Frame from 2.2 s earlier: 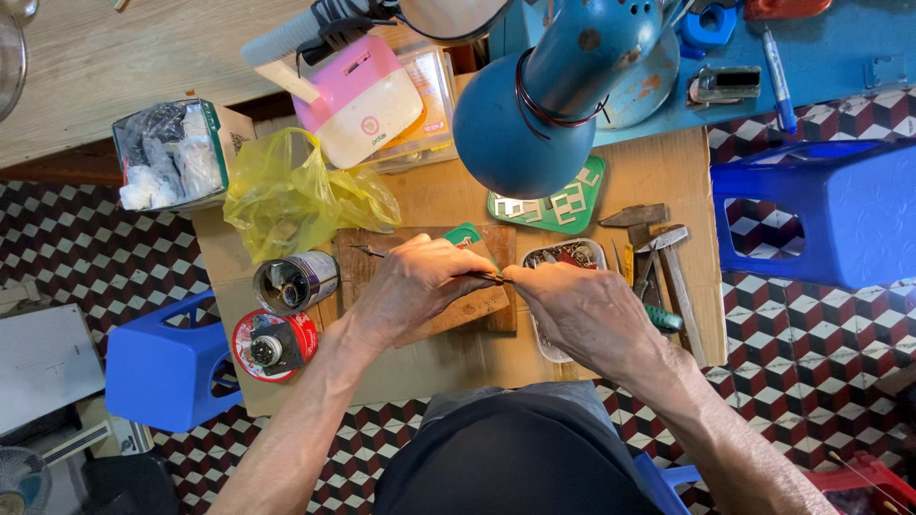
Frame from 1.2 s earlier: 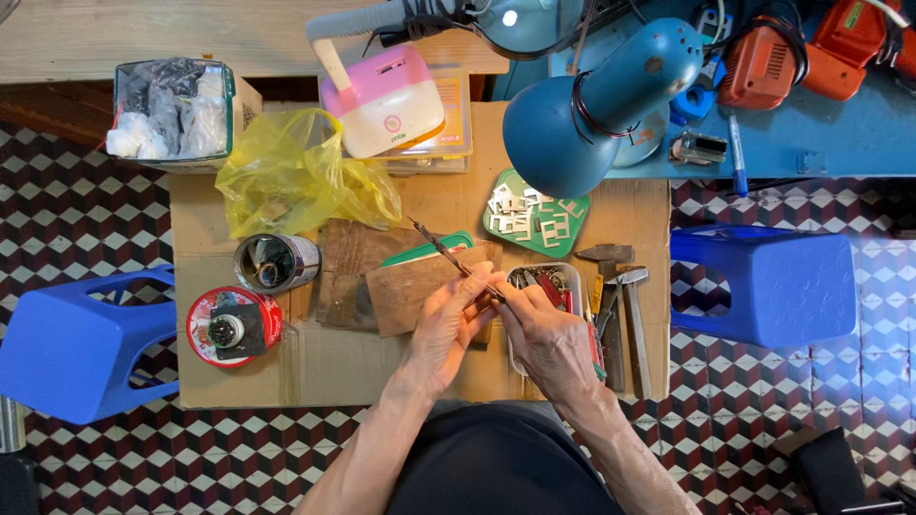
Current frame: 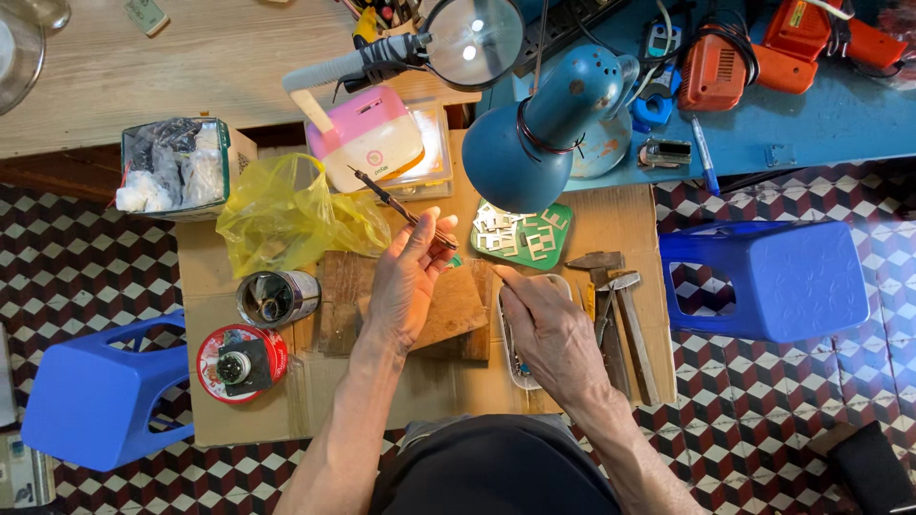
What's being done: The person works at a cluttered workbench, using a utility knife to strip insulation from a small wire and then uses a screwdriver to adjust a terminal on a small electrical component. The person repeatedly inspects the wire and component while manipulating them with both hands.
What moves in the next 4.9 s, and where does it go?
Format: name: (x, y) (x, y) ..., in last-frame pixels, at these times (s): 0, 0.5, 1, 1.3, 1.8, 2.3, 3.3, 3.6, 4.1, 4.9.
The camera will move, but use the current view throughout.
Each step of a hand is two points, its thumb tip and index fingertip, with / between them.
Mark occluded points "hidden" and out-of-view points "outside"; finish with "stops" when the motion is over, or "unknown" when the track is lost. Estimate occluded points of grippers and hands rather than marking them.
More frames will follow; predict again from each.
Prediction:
dark slender electrical component: (404, 212) (400, 209) (416, 225) (402, 242) (421, 250) (433, 243) (463, 233) (458, 231) (459, 232) (479, 249)
thin small screwdriver: (490, 263) (472, 261) (471, 257) (540, 300) hidden hidden hidden hidden hidden hidden
left hand: (422, 220)/(439, 214) (425, 220)/(436, 211) (426, 224)/(444, 224) (413, 240)/(428, 238) (429, 248)/(444, 250) (438, 238)/(452, 242) (457, 226)/(476, 229) (457, 227)/(480, 228) (458, 232)/(483, 234) (458, 232)/(485, 244)
right hand: (507, 297)/(504, 268) (484, 283)/(481, 258) (492, 288)/(483, 263) (543, 309)/(544, 295) (521, 246)/(527, 243) (522, 236)/(525, 231) (511, 253)/(516, 256) (510, 253)/(504, 247) (521, 261)/(517, 249) (512, 264)/(513, 254)

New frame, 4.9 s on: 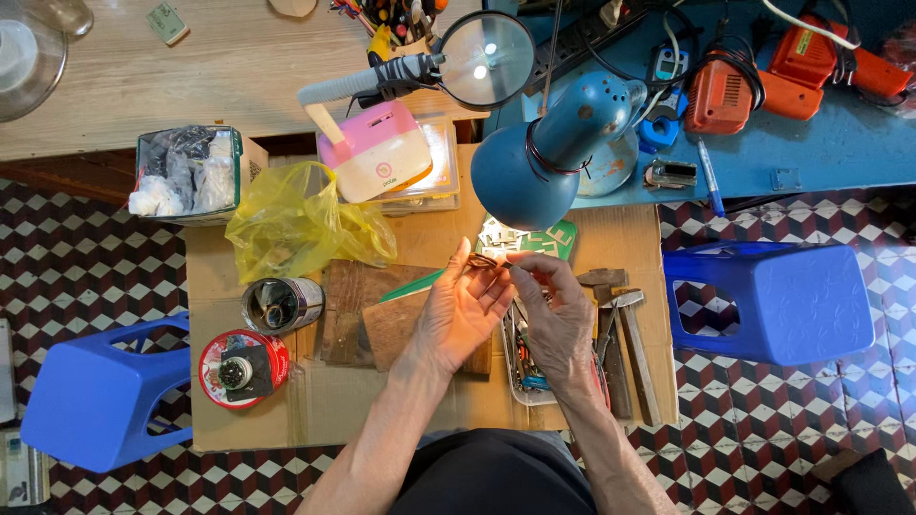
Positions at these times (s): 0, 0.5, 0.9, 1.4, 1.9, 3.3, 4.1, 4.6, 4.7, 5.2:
dark slender electrical component: (482, 262) (485, 265) (481, 275) (485, 278) (485, 281) (481, 290) (479, 294) (480, 294) (477, 295) (454, 302)
small flat silvery piece: (505, 262) (496, 259) (499, 261) (506, 261) (507, 262) (501, 276) (506, 281) (506, 283) (502, 284) (482, 289)
left hand: (463, 244)/(488, 257) (465, 258)/(497, 267) (504, 302)/(470, 251) (498, 294)/(485, 259) (501, 295)/(483, 259) (480, 282)/(483, 276) (493, 298)/(504, 283) (494, 297)/(501, 284) (493, 299)/(501, 297) (470, 305)/(477, 291)
right hand: (515, 276)/(516, 266) (503, 270)/(508, 260) (507, 270)/(511, 265) (518, 264)/(516, 265) (518, 264)/(517, 269) (514, 278)/(509, 280) (518, 283)/(511, 287) (516, 281)/(511, 284) (512, 284)/(507, 289) (535, 289)/(524, 282)

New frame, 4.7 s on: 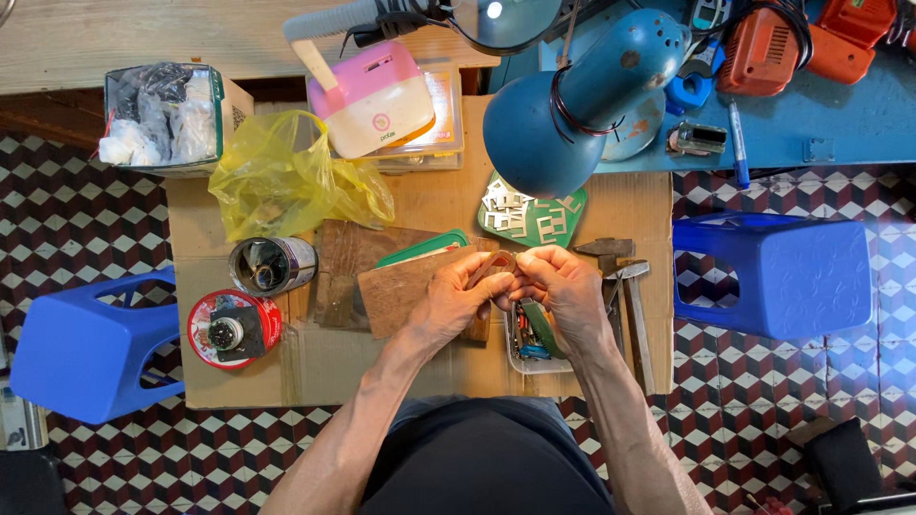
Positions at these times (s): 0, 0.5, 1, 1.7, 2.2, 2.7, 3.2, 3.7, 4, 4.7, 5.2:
dark slender electrical component: (488, 269) (463, 275) (449, 274) (457, 303) (451, 305) (449, 295) (441, 292) (429, 291) (435, 290) (471, 312) (475, 299)
green utility knife: (538, 325) (538, 325) (536, 312) (533, 327) (498, 341) (503, 344) (508, 348) (507, 349) (505, 345) (549, 357) (549, 347)
small flat silvery piece: (515, 257) (495, 263) (474, 252) (455, 239) (435, 239) (437, 239) (438, 247) (430, 251) (439, 252) (479, 279) (484, 268)
left hand: (506, 275)/(513, 272) (480, 280)/(488, 265) (459, 277)/(466, 251) (445, 259)/(472, 254) (432, 257)/(450, 254) (431, 258)/(455, 256) (436, 265)/(453, 263) (433, 269)/(446, 272) (438, 269)/(453, 272) (468, 278)/(498, 286) (469, 255)/(483, 266)
right hand: (527, 258)/(520, 264) (551, 265)/(538, 256) (534, 322)/(541, 300) (547, 320)/(543, 277) (489, 310)/(480, 269) (497, 295)/(477, 263) (492, 300)/(467, 270) (490, 305)/(461, 281) (484, 311)/(462, 280) (524, 311)/(497, 286) (526, 300)/(506, 280)

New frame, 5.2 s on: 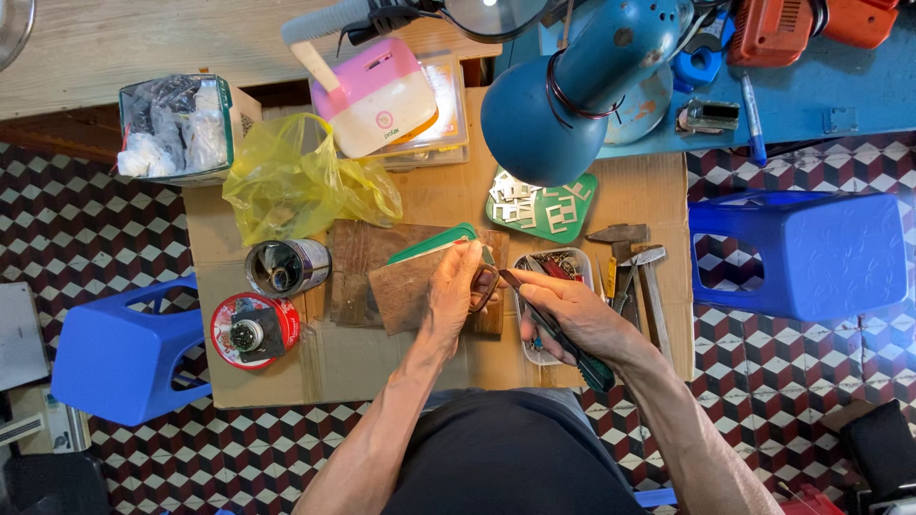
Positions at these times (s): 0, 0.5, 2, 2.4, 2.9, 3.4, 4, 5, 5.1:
dark slender electrical component: (482, 289) (486, 285) (475, 263) (473, 261) (476, 265) (477, 264) (473, 269) stops
green utility knife: (558, 333) (560, 329) (549, 325) (546, 328) (551, 330) (553, 328) (538, 292) stops
left hand: (474, 245)/(489, 255) (477, 251)/(488, 261) (497, 279)/(484, 247) stops
right hand: (533, 288)/(513, 268) (535, 283)/(514, 263) (534, 276)/(510, 256) (526, 276)/(498, 258) (531, 283)/(512, 258) (534, 279)/(505, 257) (507, 256)/(505, 266) stops

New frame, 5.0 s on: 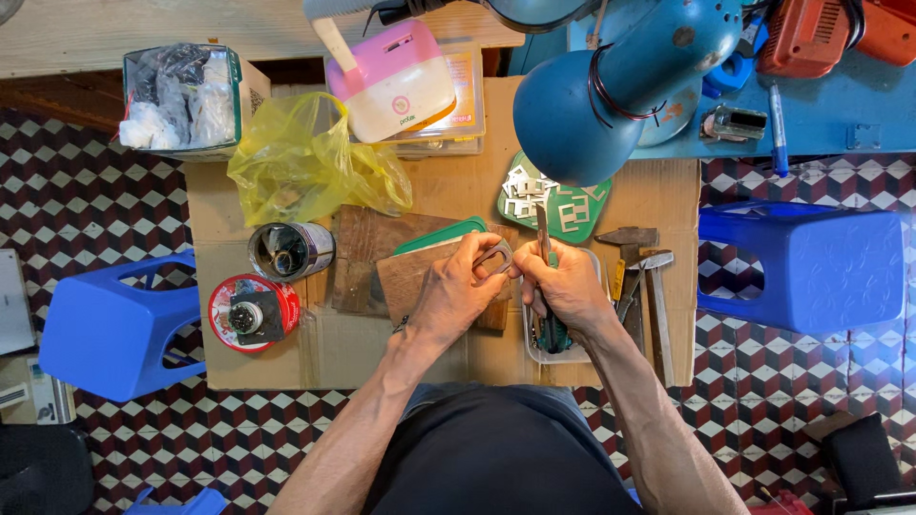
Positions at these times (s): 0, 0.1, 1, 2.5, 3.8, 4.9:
green utility knife: (547, 283) (548, 283) (567, 288) (568, 293) (538, 279) (551, 311)
left hand: (502, 275)/(497, 244) (503, 277)/(496, 243) (492, 266)/(503, 256) (505, 275)/(510, 267) (505, 275)/(502, 254) (493, 287)/(479, 261)
right hand: (521, 254)/(517, 271) (522, 255)/(518, 272) (543, 250)/(537, 264) (532, 278)/(530, 273) (524, 274)/(533, 271) (537, 270)/(523, 270)

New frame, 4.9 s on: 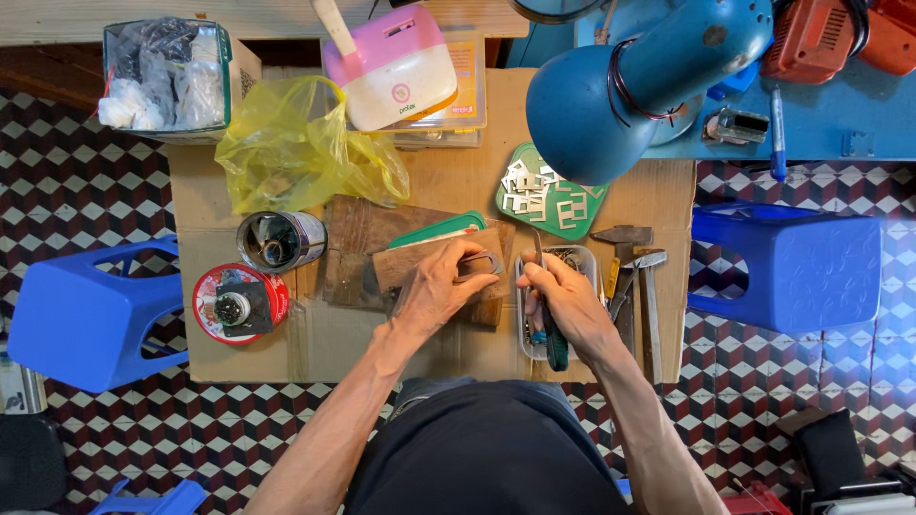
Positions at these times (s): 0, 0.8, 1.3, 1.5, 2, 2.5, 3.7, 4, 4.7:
dark slender electrical component: (469, 269) (481, 294) (477, 288) (476, 288) (474, 288) (475, 289) (471, 294) stops
green utility knife: (548, 308) (535, 325) (539, 330) (537, 330) (536, 327) (537, 328) (546, 331) stops
left hand: (490, 281)/(476, 254) (500, 263)/(510, 256) (496, 262)/(499, 243) (495, 265)/(495, 243) (494, 265)/(493, 241) (495, 264)/(493, 239) (493, 259)/(500, 261) (496, 264)/(505, 264) (497, 263)/(507, 267)
right hand: (535, 265)/(521, 265) (530, 272)/(503, 256) (531, 272)/(506, 249) (528, 272)/(493, 261) (529, 269)/(497, 251) (529, 270)/(500, 246) (530, 276)/(506, 290) (529, 280)/(504, 291) (527, 275)/(510, 298)

